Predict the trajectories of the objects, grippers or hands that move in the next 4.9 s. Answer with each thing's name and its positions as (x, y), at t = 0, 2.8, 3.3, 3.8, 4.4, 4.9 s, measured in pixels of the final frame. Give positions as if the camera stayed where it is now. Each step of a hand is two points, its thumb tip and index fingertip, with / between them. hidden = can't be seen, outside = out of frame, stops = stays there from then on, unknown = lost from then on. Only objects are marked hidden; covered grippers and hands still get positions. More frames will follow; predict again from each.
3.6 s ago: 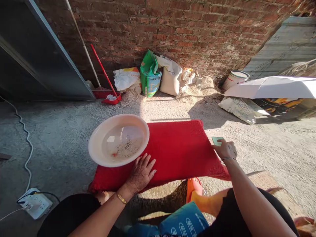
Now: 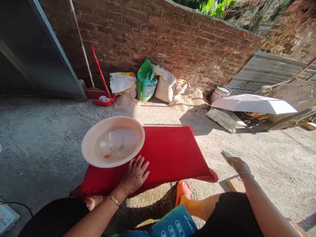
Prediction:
light green scrub brush: (228, 158) hidden (185, 137) (177, 142) (195, 135) (167, 137)

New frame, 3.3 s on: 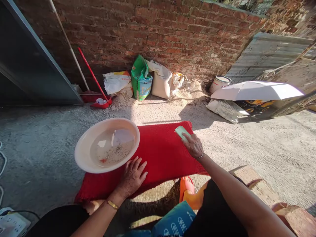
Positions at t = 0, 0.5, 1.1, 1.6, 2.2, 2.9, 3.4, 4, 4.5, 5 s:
light green scrub brush: (183, 134) (175, 139) (193, 130) (164, 135) (177, 127) (198, 134) (194, 142) (188, 155) (171, 162) (170, 159)
left hand: (145, 171)/(147, 163) (145, 172)/(147, 163) (145, 171)/(147, 163) (145, 171)/(146, 163) (145, 171)/(147, 163) (145, 171)/(147, 163) (147, 175)/(147, 165) (147, 175)/(147, 164) (147, 175)/(147, 165) (144, 186)/(147, 179)
right hand: (183, 140)/(183, 134) (175, 145)/(175, 138) (190, 133)/(192, 130) (165, 141)/(164, 134) (175, 130)/(177, 126) (197, 129)/(196, 134) unknown

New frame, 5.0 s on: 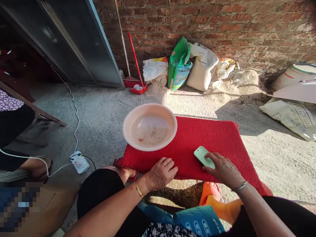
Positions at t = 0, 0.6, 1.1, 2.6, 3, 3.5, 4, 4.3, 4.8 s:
light green scrub brush: (205, 158) (204, 158) (204, 158) (170, 161) (226, 173) (186, 156) (243, 171) (222, 173) (259, 180)
left hand: (174, 174)/(178, 168) (189, 187)/(187, 162) (184, 189)/(182, 185) (155, 161)/(157, 163) (156, 162)/(155, 164) (162, 158)/(161, 160) (172, 160)/(173, 154) (173, 160)/(174, 151) (173, 159)/(175, 151)
right hand: (205, 165)/(205, 158) (204, 165)/(204, 159) (204, 165)/(205, 159) (166, 164)/(172, 164) (218, 170)/(226, 173) (182, 161)/(187, 156) (237, 176)/(242, 173) (223, 184)/(222, 176) (259, 189)/(260, 180)

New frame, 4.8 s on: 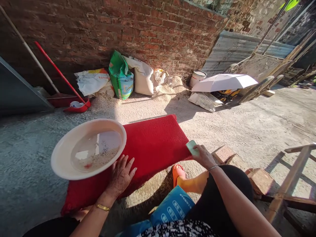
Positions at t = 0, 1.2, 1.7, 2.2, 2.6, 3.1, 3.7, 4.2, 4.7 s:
light green scrub brush: (193, 149) (196, 136) (154, 147) (188, 132) (147, 142) (182, 125) (127, 125) (164, 115) (158, 123)
right hand: (194, 155)/(194, 149) (194, 139)/(196, 135) (156, 155)/(153, 149) (186, 136)/(188, 132) (150, 149)/(147, 143) (178, 127)/(181, 125) (126, 131)/(126, 128) (163, 118)/(164, 116) (156, 127)/(158, 125)

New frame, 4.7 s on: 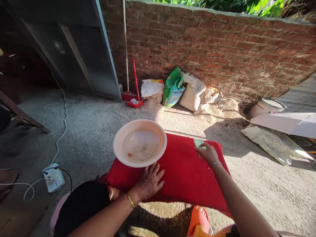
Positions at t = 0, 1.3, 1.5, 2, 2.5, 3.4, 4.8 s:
light green scrub brush: (199, 145) (203, 159) (206, 159) (212, 157) (229, 157) (222, 146) (235, 168)
left hand: (163, 182)/(164, 171) (164, 182)/(164, 172) (163, 182)/(164, 172) (162, 180)/(164, 171) (162, 180)/(164, 171) (159, 178)/(164, 171) (158, 177)/(163, 170)
right hand: (196, 148)/(199, 147) (200, 165)/(203, 161) (200, 164)/(203, 160) (210, 164)/(211, 159) (221, 158)/(224, 156) (222, 145)/(219, 144) (237, 165)/(232, 167)

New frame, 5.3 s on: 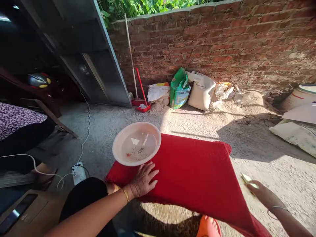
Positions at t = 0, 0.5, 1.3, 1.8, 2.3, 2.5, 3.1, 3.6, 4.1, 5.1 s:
light green scrub brush: (212, 153) (186, 138) (219, 141) (167, 144) (236, 155) (208, 157) (163, 158) (167, 175) (166, 178) (178, 184)
left hand: (154, 179)/(158, 172) (156, 181)/(159, 172) (157, 181)/(159, 171) (158, 181)/(159, 171) (158, 181)/(160, 171) (159, 181)/(160, 172) (141, 182)/(146, 180) (132, 183)/(132, 183) (125, 184)/(128, 186) (133, 182)/(134, 182)

